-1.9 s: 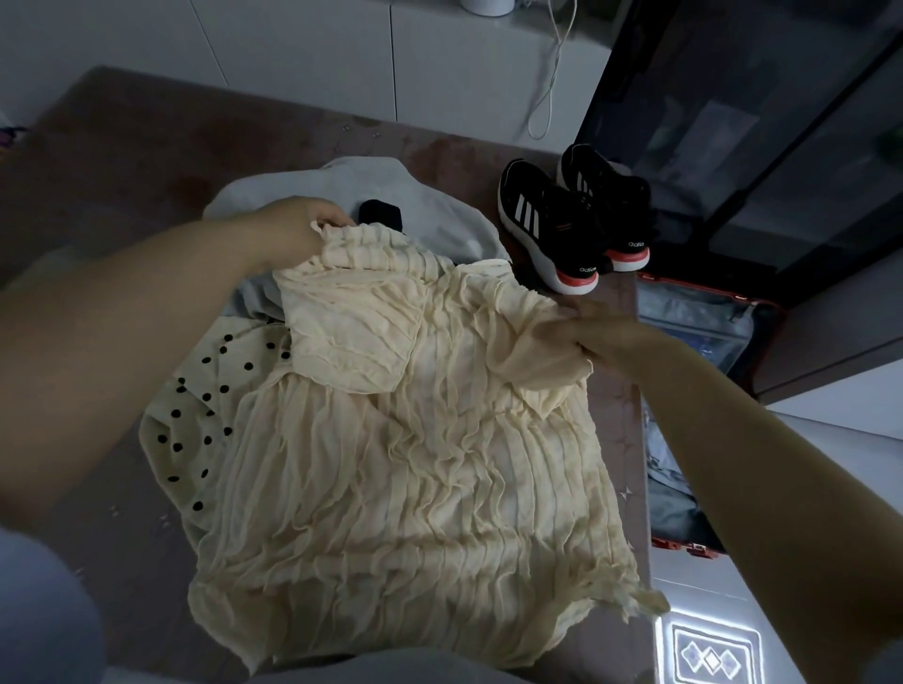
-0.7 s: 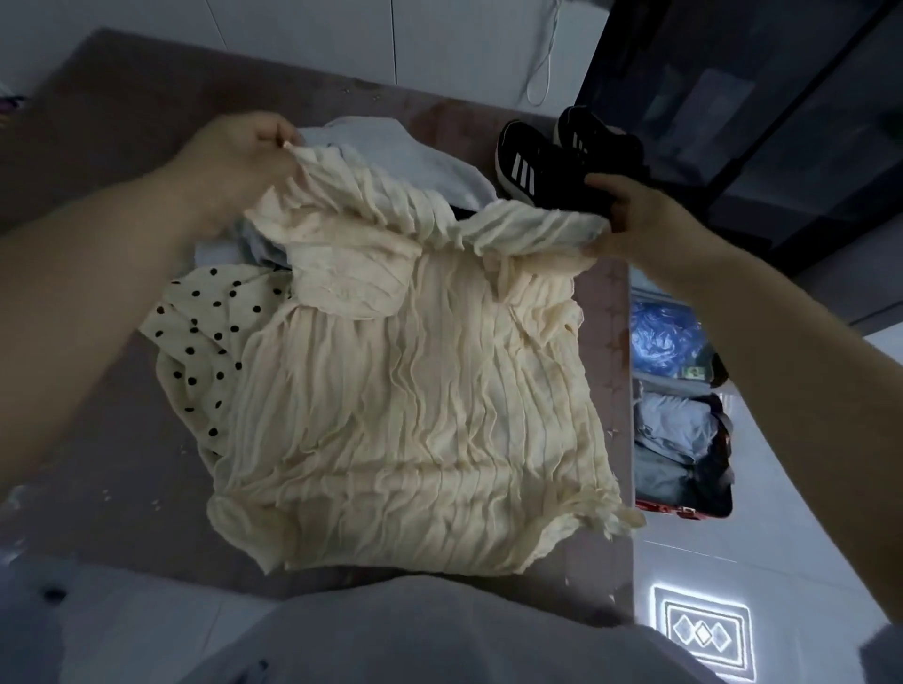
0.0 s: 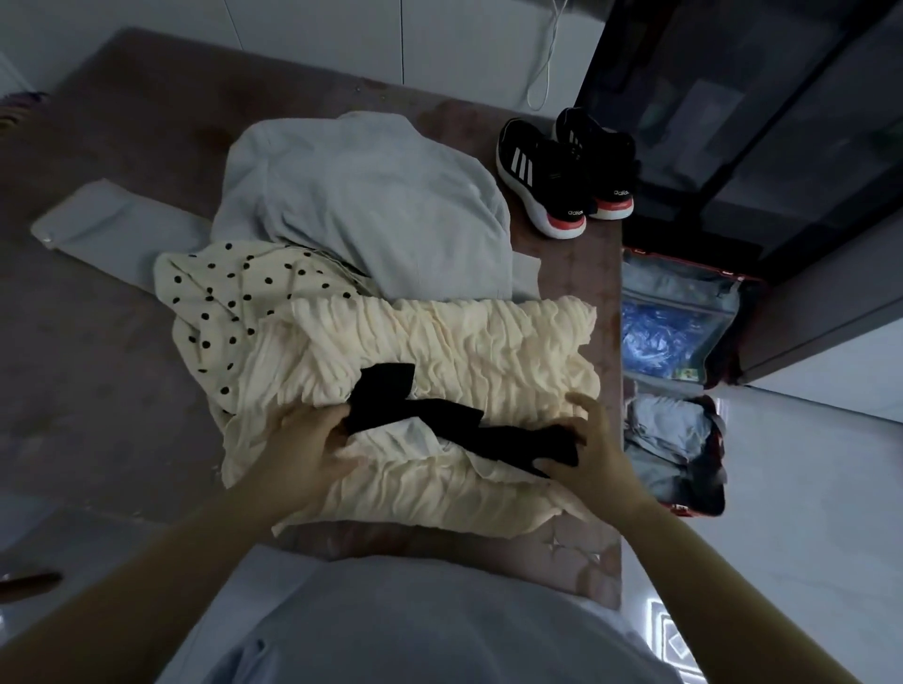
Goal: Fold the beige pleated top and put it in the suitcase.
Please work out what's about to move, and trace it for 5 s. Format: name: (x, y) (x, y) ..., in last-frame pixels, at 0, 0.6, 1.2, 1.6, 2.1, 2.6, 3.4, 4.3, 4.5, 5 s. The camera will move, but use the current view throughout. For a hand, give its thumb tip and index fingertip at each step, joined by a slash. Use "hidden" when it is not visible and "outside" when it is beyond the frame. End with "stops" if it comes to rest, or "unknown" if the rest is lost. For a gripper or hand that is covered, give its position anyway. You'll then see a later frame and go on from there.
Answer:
beige pleated top with black collar: (423, 395) (424, 399) (420, 400) (424, 403) (428, 405) (424, 367) (418, 328) (420, 347) stops
left hand: (358, 456)/(360, 415) (315, 493)/(349, 458) (360, 430)/(379, 410) (342, 496)/(390, 474) (352, 326)/(307, 295) (296, 232)/(282, 210) (335, 398)/(363, 351) (313, 420)/(363, 395) (287, 425)/(336, 396) (259, 425)/(249, 415)
right hand: (543, 467)/(553, 405) (548, 544)/(530, 462) (539, 509)/(508, 466) (510, 535)/(483, 501) (564, 325)/(576, 323) (571, 290)/(594, 275) (480, 385)/(491, 362) (559, 416)/(561, 397) (506, 449)/(505, 428) (391, 433)/(391, 419)

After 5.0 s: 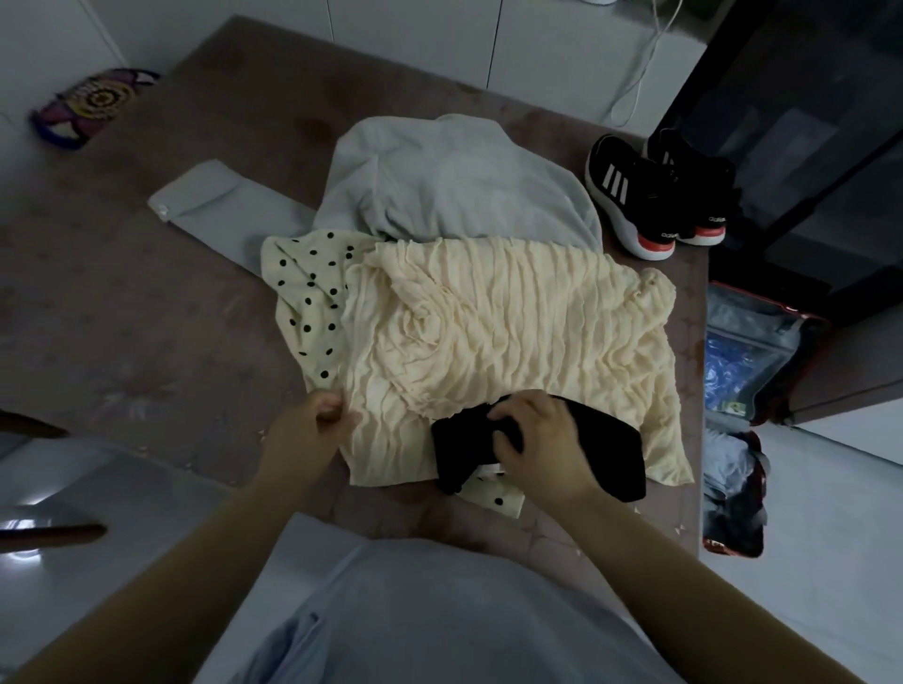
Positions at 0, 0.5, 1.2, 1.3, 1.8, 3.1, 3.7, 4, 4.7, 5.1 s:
beige pleated top with black collar: (511, 353) (516, 358) (541, 357) (547, 356) (586, 371) (577, 368) (583, 380) (582, 378) (595, 437) (582, 432)
left hand: (354, 412)/(342, 402) (372, 363)/(387, 346) (428, 275)/(449, 274) (435, 264)/(447, 276) (647, 225)/(645, 230) (592, 441)/(591, 390) (595, 431)/(614, 372) (584, 444)/(600, 395) (598, 441)/(563, 362) (578, 440)/(526, 377)
right hand: (487, 437)/(482, 422) (403, 420)/(399, 401) (566, 396)/(542, 370) (588, 397)/(560, 377) (720, 423)/(682, 429) (636, 449)/(635, 410) (617, 332)/(607, 261) (640, 319)/(632, 278) (655, 501)/(653, 455) (683, 411)/(703, 403)

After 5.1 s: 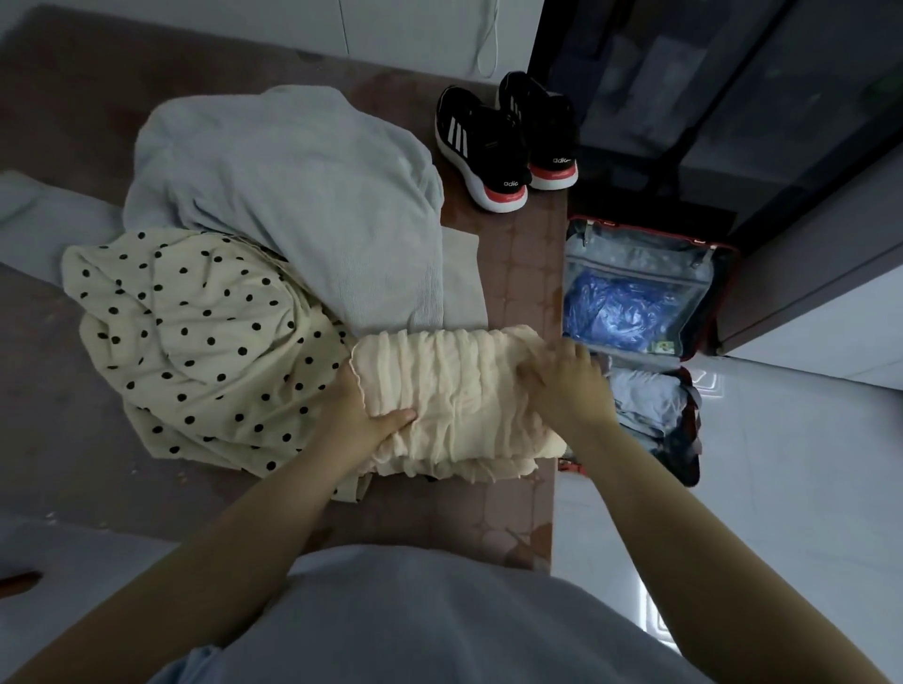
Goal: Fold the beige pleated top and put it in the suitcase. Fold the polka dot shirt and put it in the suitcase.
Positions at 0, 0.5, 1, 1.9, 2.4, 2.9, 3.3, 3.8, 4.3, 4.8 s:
beige pleated top with black collar: (454, 399) (471, 437) (468, 453) (687, 400) (574, 412) (570, 411) (585, 411) stops
left hand: (415, 410)/(364, 354) (415, 420)/(390, 390) (426, 423)/(411, 399) (652, 383)/(651, 383) (552, 404)/(538, 402) (553, 422)/(552, 405) (598, 393)/(586, 371) (617, 404)/(594, 360) (399, 435)/(374, 380) (268, 363)/(239, 308)
right hand: (525, 363)/(554, 351) (514, 421)/(525, 397) (497, 489)/(514, 443) (716, 406)/(708, 394) (591, 416)/(598, 407) (581, 432)/(573, 409) (630, 415)/(629, 379) (622, 389)/(623, 346) (479, 418)/(478, 368) (386, 388)/(389, 337)

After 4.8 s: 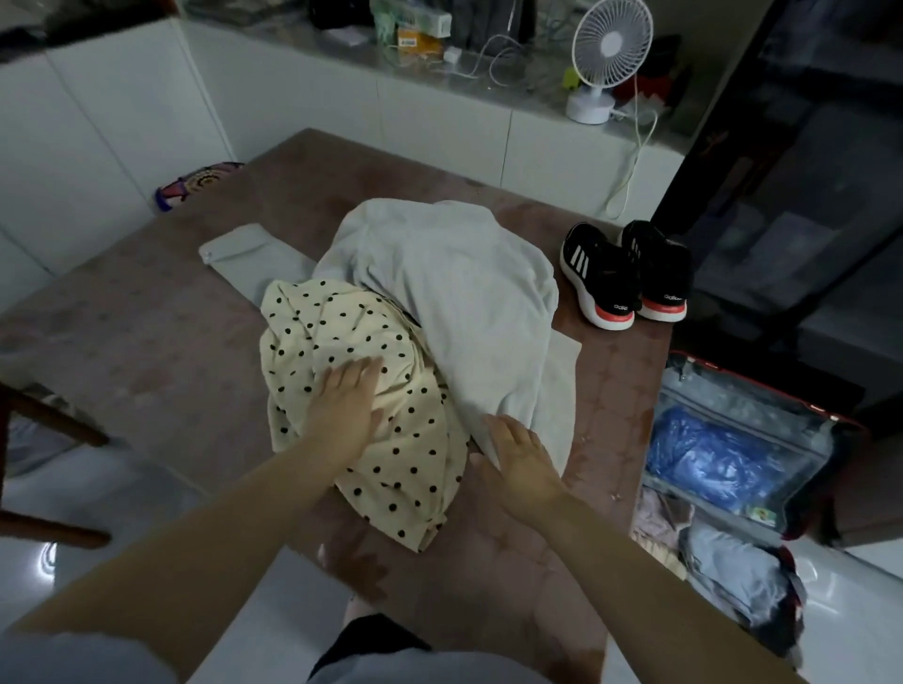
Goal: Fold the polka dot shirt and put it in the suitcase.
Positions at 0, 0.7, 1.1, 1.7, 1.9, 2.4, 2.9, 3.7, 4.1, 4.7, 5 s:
cream polka dot shirt: (367, 395) (348, 386) (398, 379) (443, 412) (443, 410) (466, 368) (505, 364) (582, 381) (514, 330) (478, 356) (469, 365)
left hand: (385, 400)/(378, 351) (340, 390)/(346, 342) (358, 349)/(332, 280) (376, 382)/(347, 336) (359, 377)/(355, 359) (399, 264)/(394, 260) (544, 269)/(579, 231) (499, 329)/(493, 315) (414, 223)/(431, 207) (426, 225)/(435, 177) (409, 286)/(396, 233)
right hand: (474, 450)/(486, 408) (388, 356)/(388, 352) (559, 331)/(552, 332) (576, 420)/(600, 404) (482, 453)/(494, 397) (560, 345)/(561, 349) (527, 306)/(575, 277) (718, 396)/(703, 386) (640, 365)/(622, 362) (634, 358)/(628, 352) (529, 407)/(564, 387)

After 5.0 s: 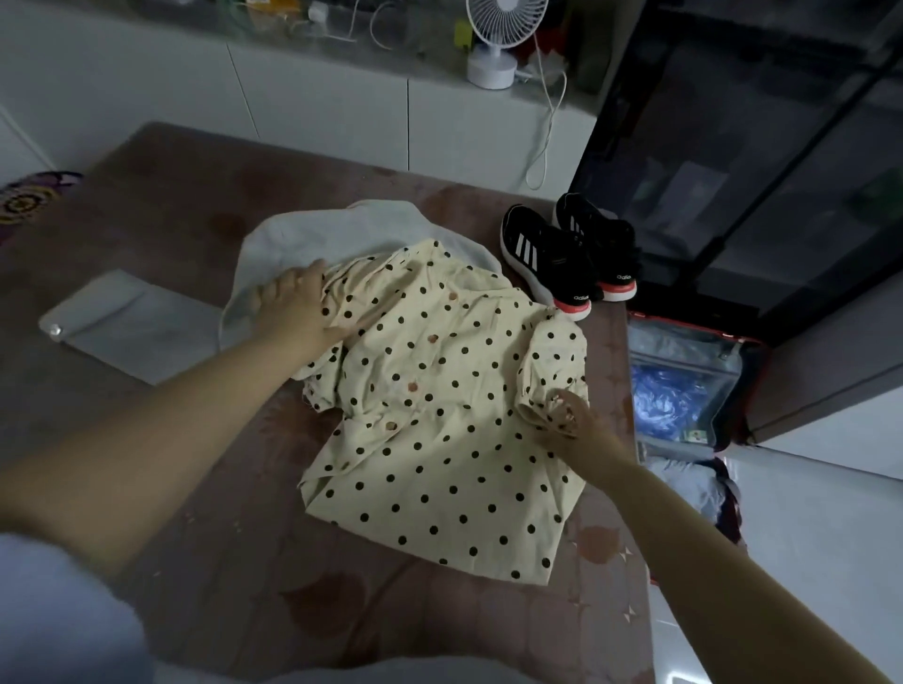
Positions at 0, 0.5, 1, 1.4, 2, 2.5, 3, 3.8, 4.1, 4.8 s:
cream polka dot shirt: (444, 402) (448, 376) (441, 396) (439, 399) (443, 377) (442, 376) (424, 420) (429, 429) (429, 429) (417, 424)
left hand: (354, 327)/(322, 264) (279, 199)/(267, 196) (322, 407)/(302, 415) (341, 420)/(328, 433) (314, 429)/(298, 416) (331, 449)/(324, 460) (202, 453)/(201, 453) (319, 466)/(304, 406) (325, 390)/(302, 334) (260, 303)/(196, 318)
right hand: (521, 436)/(547, 399) (640, 380)/(624, 387) (552, 527)/(563, 550) (578, 458)/(571, 469) (600, 516)/(600, 507) (625, 493)/(626, 485) (613, 566)/(619, 567) (596, 532)/(629, 509) (622, 418)/(663, 405) (492, 392)/(495, 362)

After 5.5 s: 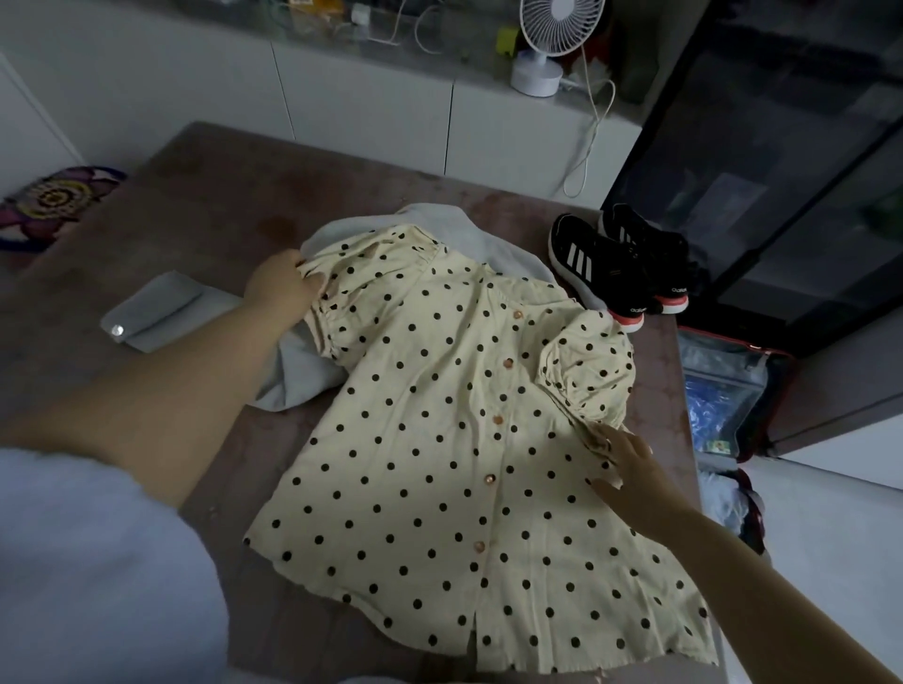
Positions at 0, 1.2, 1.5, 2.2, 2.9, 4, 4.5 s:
cream polka dot shirt: (473, 444) (487, 456) (493, 442) (496, 511) (476, 516) (487, 509) (471, 504)
left hand: (320, 267)/(304, 262) (466, 270)/(457, 272) (458, 233)/(460, 239) (347, 534)/(363, 526) (320, 607)/(349, 621) (374, 402)/(346, 400) (574, 614)/(591, 545)
right hand: (590, 482)/(595, 425) (608, 345)/(612, 363) (629, 341)/(641, 326) (653, 598)/(625, 592) (602, 654)/(561, 621) (662, 469)/(684, 470) (623, 566)/(673, 542)

